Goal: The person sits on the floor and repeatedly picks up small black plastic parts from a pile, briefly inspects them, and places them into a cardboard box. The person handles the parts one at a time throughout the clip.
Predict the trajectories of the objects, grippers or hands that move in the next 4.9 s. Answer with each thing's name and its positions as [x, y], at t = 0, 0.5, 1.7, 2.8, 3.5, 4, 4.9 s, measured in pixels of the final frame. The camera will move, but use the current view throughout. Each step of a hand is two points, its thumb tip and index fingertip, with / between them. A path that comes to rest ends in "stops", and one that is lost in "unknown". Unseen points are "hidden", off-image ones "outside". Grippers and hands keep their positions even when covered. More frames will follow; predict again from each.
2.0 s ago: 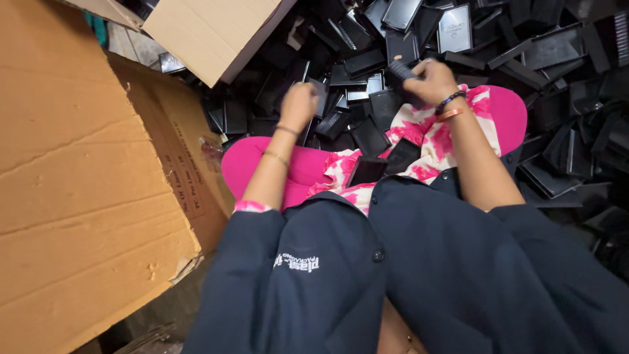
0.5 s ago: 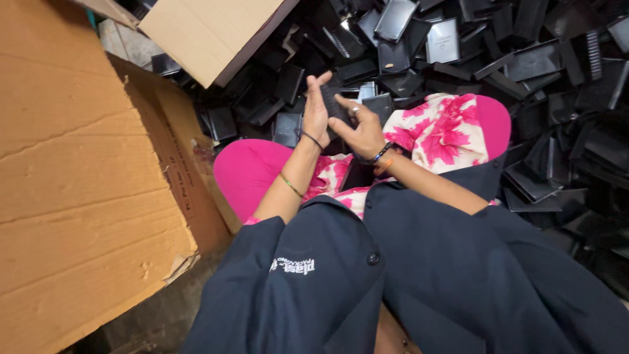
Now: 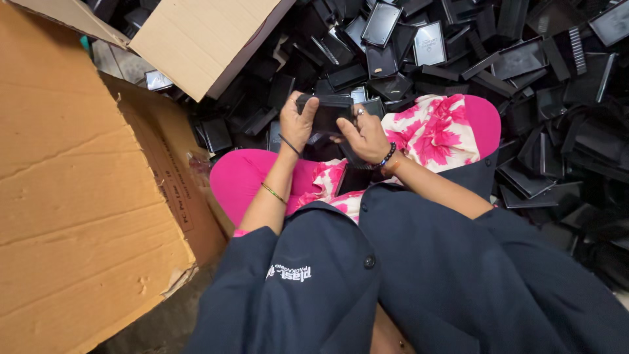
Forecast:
black ribbed plastic case half: hidden hidden [345, 115] [336, 119] [334, 116] [331, 113] hidden
black plastic case half: hidden hidden [335, 120] [321, 117] [325, 108] [326, 107] hidden
left hand: [320, 96]/[314, 100] [238, 21]/[210, 12] [328, 106]/[332, 92] [296, 102]/[317, 86] [308, 103]/[319, 84] [338, 106]/[319, 93] [243, 101]/[234, 90]
right hand: [340, 123]/[341, 111] [371, 114]/[373, 105] [337, 128]/[341, 111] [328, 131]/[332, 101] [327, 131]/[330, 102] [343, 122]/[342, 110] [261, 132]/[252, 111]

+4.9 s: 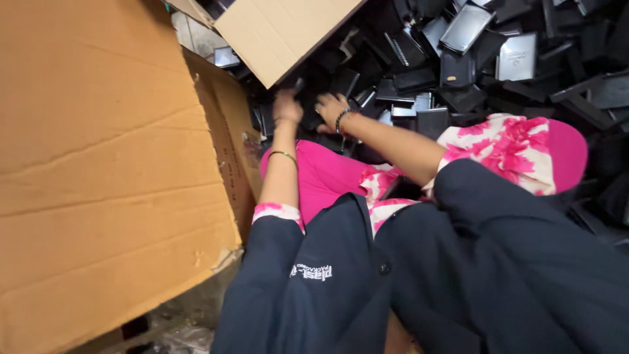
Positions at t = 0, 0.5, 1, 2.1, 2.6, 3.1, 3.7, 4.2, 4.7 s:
black plastic case half: [314, 116] [451, 109] [475, 103] [386, 127] [327, 45] hidden hidden hidden hidden
black plastic case half: hidden [296, 93] [319, 81] [374, 115] [322, 45] hidden hidden hidden hidden
black ribbed plastic case half: hidden hidden hidden hidden [405, 137] [401, 132] [390, 130] [465, 114] [454, 123]
left hand: [303, 92]/[297, 80] [328, 111]/[305, 89] [327, 86]/[290, 64] [354, 110]/[369, 89] [340, 35]/outside [326, 42]/[321, 34] [350, 83]/[349, 76] [396, 59]/[398, 50] [383, 72]/[392, 56]
right hand: [316, 126]/[311, 104] [451, 112]/[460, 86] [460, 119]/[485, 92] [378, 152]/[383, 119] [426, 126]/[438, 102] [387, 136]/[386, 111] [393, 152]/[392, 109] [470, 108]/[458, 99] [448, 122]/[444, 104]

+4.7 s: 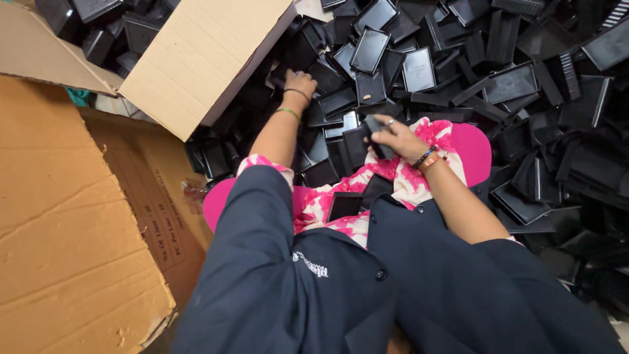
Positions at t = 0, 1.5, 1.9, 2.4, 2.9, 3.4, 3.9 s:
black ribbed plastic case half: [378, 136] [322, 144] [321, 143] [318, 137] hidden hidden hidden
black plastic case half: [300, 61] [317, 138] [315, 140] [316, 138] hidden hidden hidden
black plastic case half: hidden hidden hidden hidden hidden [315, 116] [327, 101]
glossy black plastic case half: [280, 165] [280, 165] [280, 165] [280, 165] [280, 165] [280, 165] [287, 153]
left hand: [311, 96]/[317, 81] [302, 130]/[314, 119] [294, 124]/[316, 115] [287, 119]/[295, 114] [239, 50]/[212, 53] [275, 149]/[273, 146] [313, 133]/[314, 131]
right hand: [374, 135]/[369, 118] [320, 154]/[329, 132] [320, 154]/[324, 132] [323, 157]/[332, 138] [373, 111]/[381, 97] [316, 121]/[316, 110] [322, 105]/[329, 91]

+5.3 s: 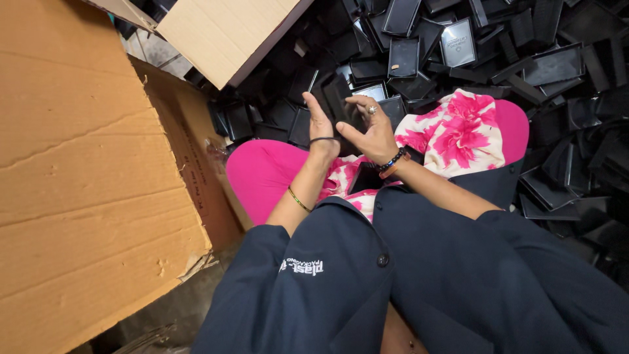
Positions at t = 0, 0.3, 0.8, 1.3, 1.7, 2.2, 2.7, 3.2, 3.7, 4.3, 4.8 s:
black plastic case half: [368, 70] [368, 70] [368, 70] [368, 70] [363, 71] [453, 100] [465, 93] [343, 102] [395, 75] [348, 105] [339, 100]
black plastic case half: hidden hidden hidden hidden hidden hidden [336, 68] [316, 99] [297, 62] [334, 101] [334, 96]
left hand: [303, 96]/[332, 89] [315, 96]/[346, 91] [336, 109]/[328, 101] [270, 33]/[253, 20] [323, 117]/[324, 111] [356, 86]/[361, 78] [341, 72]/[328, 49] [287, 88]/[308, 70] [316, 58]/[292, 41] [311, 82]/[335, 67] [341, 91]/[333, 70]
right hand: [341, 126]/[348, 100] [342, 127]/[351, 99] [350, 121]/[349, 108] [390, 81]/[396, 65] [366, 77]/[363, 72] [467, 102]/[474, 75] [448, 115]/[473, 92] [338, 121]/[344, 94] [385, 99]/[397, 70] [344, 123]/[348, 95] [348, 118]/[349, 99]

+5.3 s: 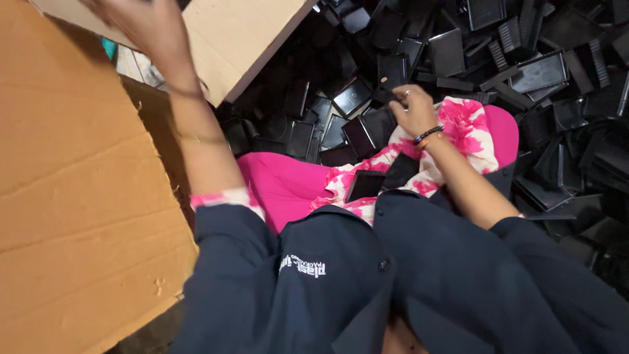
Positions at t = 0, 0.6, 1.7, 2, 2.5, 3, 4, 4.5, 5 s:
black plastic case half: hidden [343, 101] [472, 100] [472, 102] [472, 101] [470, 100] [496, 83] [359, 99] [441, 91]
closed black plastic case: hidden hidden hidden hidden hidden [248, 75] [312, 112] [301, 102] hidden
left hand: outside [283, 154]/[282, 148] [357, 132]/[366, 96] [347, 136]/[362, 110] [327, 153]/[330, 127] [263, 73]/[256, 56] [311, 107]/[300, 82] [311, 87]/[297, 63] [309, 74]/[302, 57]
right hand: [387, 100]/[390, 89] [344, 103]/[333, 81] [464, 117]/[486, 96] [461, 117]/[486, 97] [463, 117]/[485, 100] [461, 116]/[484, 98] [478, 100]/[506, 82] [356, 121]/[366, 89] [437, 99]/[447, 87]

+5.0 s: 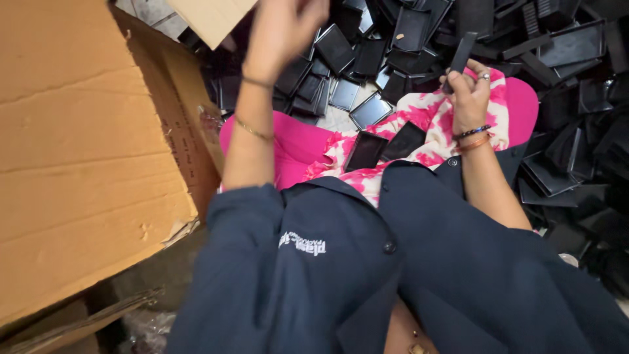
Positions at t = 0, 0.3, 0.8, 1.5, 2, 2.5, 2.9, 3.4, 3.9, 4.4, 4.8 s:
black plastic case half: [459, 61] [438, 51] [455, 47] [400, 55] [355, 86] [360, 72] [355, 64] [346, 52] hidden hidden hidden
glossy black plastic case half: [371, 111] [371, 111] [371, 111] [354, 74] [343, 75] [346, 74] [348, 58] [341, 44] hidden hidden hidden
black ribbed plastic tray: [365, 152] [365, 152] [365, 152] [365, 152] [365, 152] [365, 152] [365, 152] [365, 152] [365, 152] [383, 156] [303, 81]
left hand: [317, 27]/[311, 6] [320, 122]/[329, 90] [387, 81]/[384, 82] [325, 40]/[334, 57] [320, 57]/[342, 52] [319, 51]/[347, 36] [347, 54]/[350, 39] [353, 31]/[346, 8] outside [379, 167]/[374, 152] [314, 103]/[311, 66]
right hand: [454, 69]/[467, 57] [435, 58]/[444, 48] [456, 56]/[459, 50] [405, 78]/[413, 57] [343, 104]/[356, 71] [353, 93]/[362, 61] [351, 95]/[362, 59] [361, 74]/[366, 59] [431, 75]/[436, 67] [407, 89]/[410, 83] [407, 136]/[403, 124]

